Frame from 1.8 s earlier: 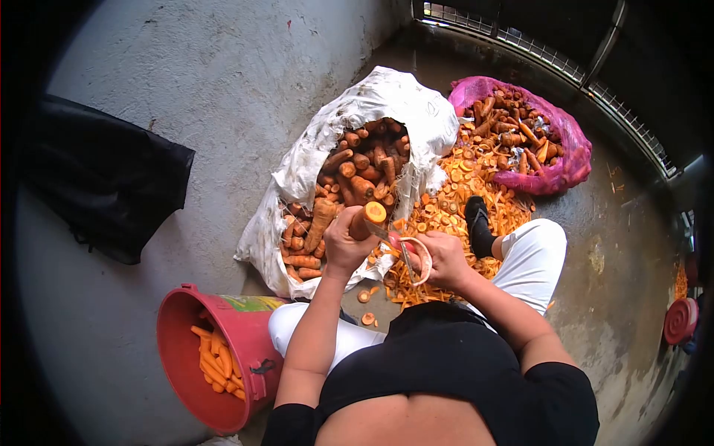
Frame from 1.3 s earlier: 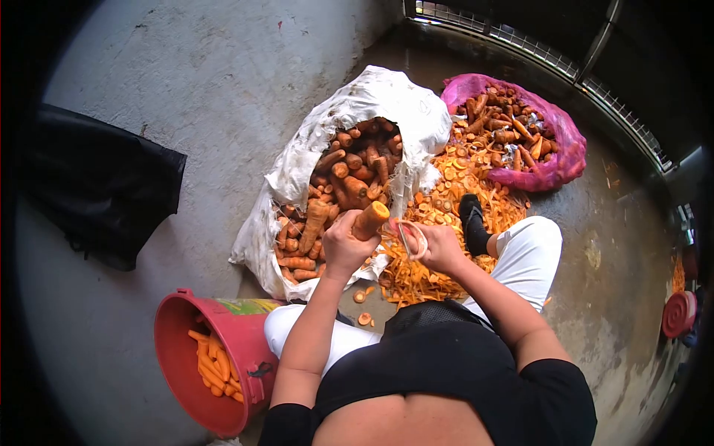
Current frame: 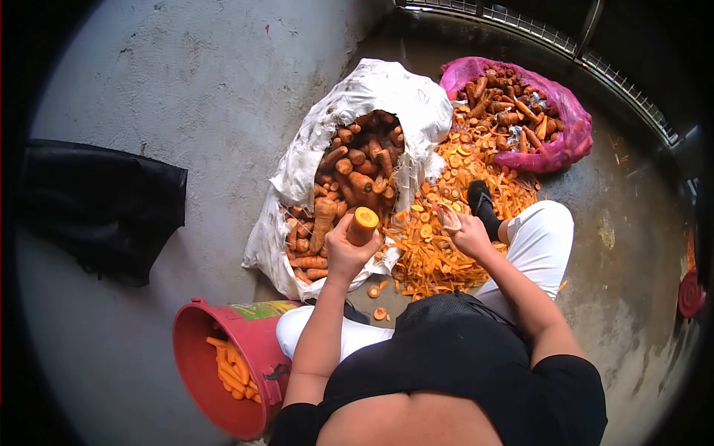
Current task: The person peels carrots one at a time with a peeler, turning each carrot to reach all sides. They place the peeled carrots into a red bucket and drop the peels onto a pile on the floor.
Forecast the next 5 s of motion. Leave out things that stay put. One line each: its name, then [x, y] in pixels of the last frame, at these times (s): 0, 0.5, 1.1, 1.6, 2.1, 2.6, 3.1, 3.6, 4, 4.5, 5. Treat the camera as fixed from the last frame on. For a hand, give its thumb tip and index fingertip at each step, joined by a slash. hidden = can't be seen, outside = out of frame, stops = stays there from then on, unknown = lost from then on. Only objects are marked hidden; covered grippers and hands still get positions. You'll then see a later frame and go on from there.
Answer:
thick carrot: [361, 226] [369, 223] [359, 231] [367, 226] [367, 224] [357, 232] [363, 226] [368, 224] [368, 224] [344, 232] [358, 225]
pale loop-handled peeler: [448, 219] [408, 251] [438, 228] [408, 255] [408, 253] [453, 210] [417, 246] [406, 246] [407, 237] [432, 221] [400, 265]
pink-handled knife: [437, 210] [385, 233] [425, 214] [382, 237] [384, 236] [443, 200] [396, 229] [384, 231] [390, 227] [422, 212] [374, 245]
left hand: [376, 232]/[369, 223] [383, 231]/[371, 222] [376, 231]/[365, 222] [378, 231]/[364, 221] [381, 230]/[364, 221] [370, 231]/[360, 224] [374, 233]/[359, 226] [379, 229]/[359, 226] [376, 232]/[362, 223] [361, 224]/[345, 218] [369, 226]/[352, 215]
right hand: [442, 221]/[441, 219] [402, 251]/[406, 241] [429, 229]/[426, 222] [397, 255]/[408, 247] [398, 255]/[405, 244] [448, 209]/[448, 210] [405, 245]/[407, 236] [396, 246]/[396, 238] [403, 236]/[398, 229] [427, 220]/[429, 223] [390, 259]/[404, 251]

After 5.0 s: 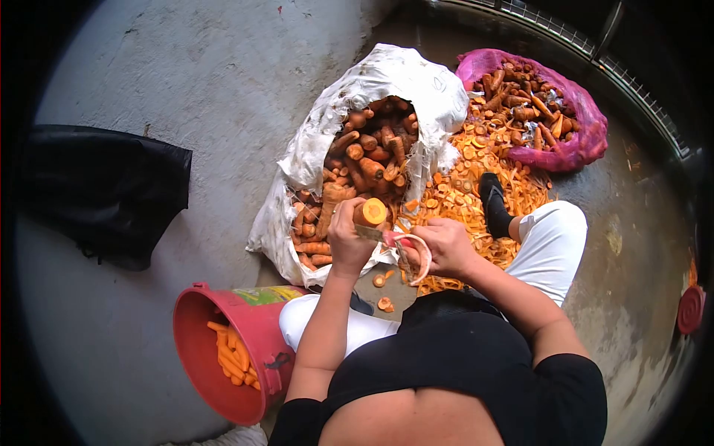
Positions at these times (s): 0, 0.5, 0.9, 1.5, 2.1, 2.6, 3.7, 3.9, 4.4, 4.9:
thick carrot: [370, 214] [369, 219] [376, 215] [373, 213] [368, 219] [367, 224] [391, 224] [395, 229] [389, 241] [392, 250]
pale loop-handled peeler: [413, 259] [460, 195] [419, 255] [412, 246] [458, 197] [459, 209] [420, 221] [406, 235] [399, 248] [400, 211]
pink-handled knife: [386, 236] [450, 186] [393, 233] [389, 227] [449, 189] [453, 204] [436, 239] stops
left hand: [382, 216]/[365, 204] [379, 221]/[368, 210] [391, 214]/[370, 203] [382, 225]/[366, 212] [381, 222]/[370, 214] [393, 219]/[372, 205] [379, 204]/[395, 205] [386, 207]/[403, 212] [379, 216]/[396, 226] [382, 230]/[401, 234]
right hand: [403, 252]/[418, 244] [455, 194]/[457, 186] [413, 252]/[422, 242] [403, 244]/[415, 237] [454, 200]/[461, 206] [456, 216]/[460, 223] [423, 193]/[436, 211] [405, 204]/[421, 217] [393, 216]/[411, 227] [403, 188]/[417, 203]

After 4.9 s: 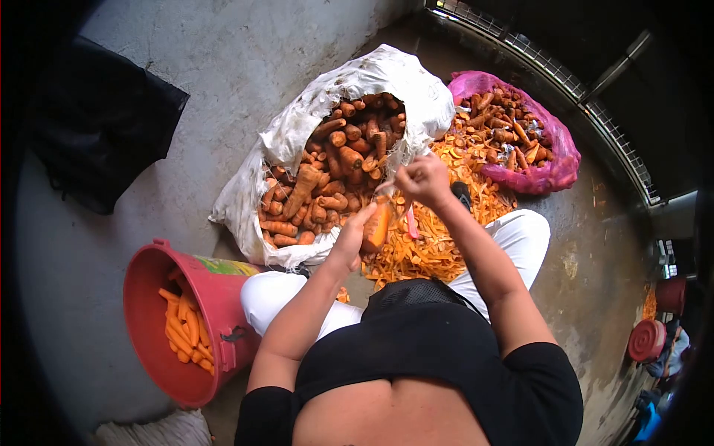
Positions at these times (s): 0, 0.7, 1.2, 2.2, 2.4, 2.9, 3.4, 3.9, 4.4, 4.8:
thick carrot: [376, 225] [373, 222] [368, 223] [363, 220] [365, 221] [361, 225] [362, 219] [360, 221] [347, 216] [348, 221]
pale loop-handled peeler: [389, 190] [380, 228] [373, 236] [369, 230] [369, 234] [367, 231] [365, 228] [366, 233] [388, 195] [353, 232]
left hand: [371, 203]/[386, 211] [362, 203]/[379, 206] [361, 204]/[376, 209] [353, 199]/[370, 202] [356, 201]/[371, 203] [356, 203]/[376, 210] [349, 202]/[367, 202] [351, 203]/[372, 209] [332, 198]/[352, 203] [334, 205]/[351, 209]
right hand: [397, 168]/[406, 185] [383, 196]/[397, 212] [373, 203]/[386, 213] [373, 194]/[389, 210] [371, 198]/[382, 210] [443, 144]/[445, 162] [369, 193]/[386, 208] [366, 194]/[377, 207] [396, 170]/[396, 188] [353, 198]/[368, 211]

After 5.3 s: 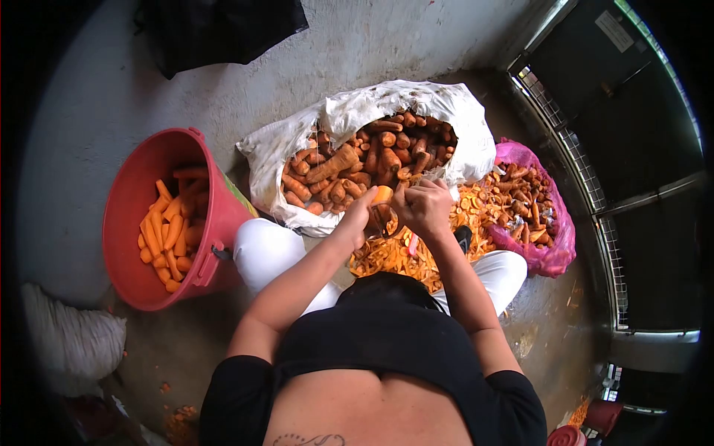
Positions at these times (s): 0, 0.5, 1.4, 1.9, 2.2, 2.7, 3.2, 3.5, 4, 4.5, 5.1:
thick carrot: [380, 207] [400, 208] [392, 212] [400, 220] [404, 224] [391, 219] [405, 221] [407, 220] [396, 220] [411, 229] [398, 221]
pale loop-handled peeler: [386, 220] [403, 218] [415, 220] [407, 231] [433, 185] [416, 222] [414, 229] [457, 189] [415, 228] [439, 189] [420, 231]
left hand: [375, 186]/[386, 198] [399, 189]/[409, 207] [390, 190]/[403, 199] [396, 198]/[409, 206] [406, 201]/[414, 215] [392, 196]/[403, 206] [406, 200]/[418, 209] [406, 198]/[419, 209] [397, 201]/[406, 210] [412, 208]/[422, 219] [398, 202]/[409, 211]
right hand: [401, 188]/[409, 206] [417, 185]/[423, 200] [429, 192]/[435, 208] [420, 199]/[428, 215] [448, 170]/[449, 186] [431, 196]/[433, 211] [431, 197]/[430, 211] [474, 177]/[473, 190] [431, 202]/[431, 215] [458, 177]/[460, 200] [433, 203]/[438, 220]

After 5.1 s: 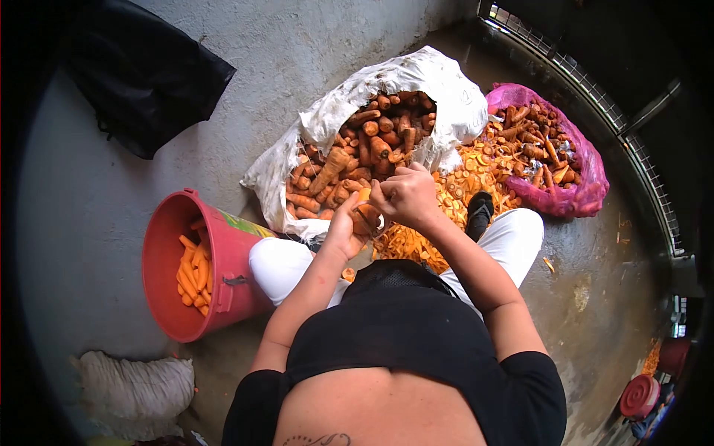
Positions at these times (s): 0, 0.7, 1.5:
pale loop-handled peeler: [371, 216] [402, 173] [416, 162]
left hand: [356, 192]/[373, 197] [353, 188]/[372, 195] [365, 193]/[388, 203]
right hand: [376, 184]/[389, 199] [419, 150]/[418, 176] [429, 148]/[436, 166]

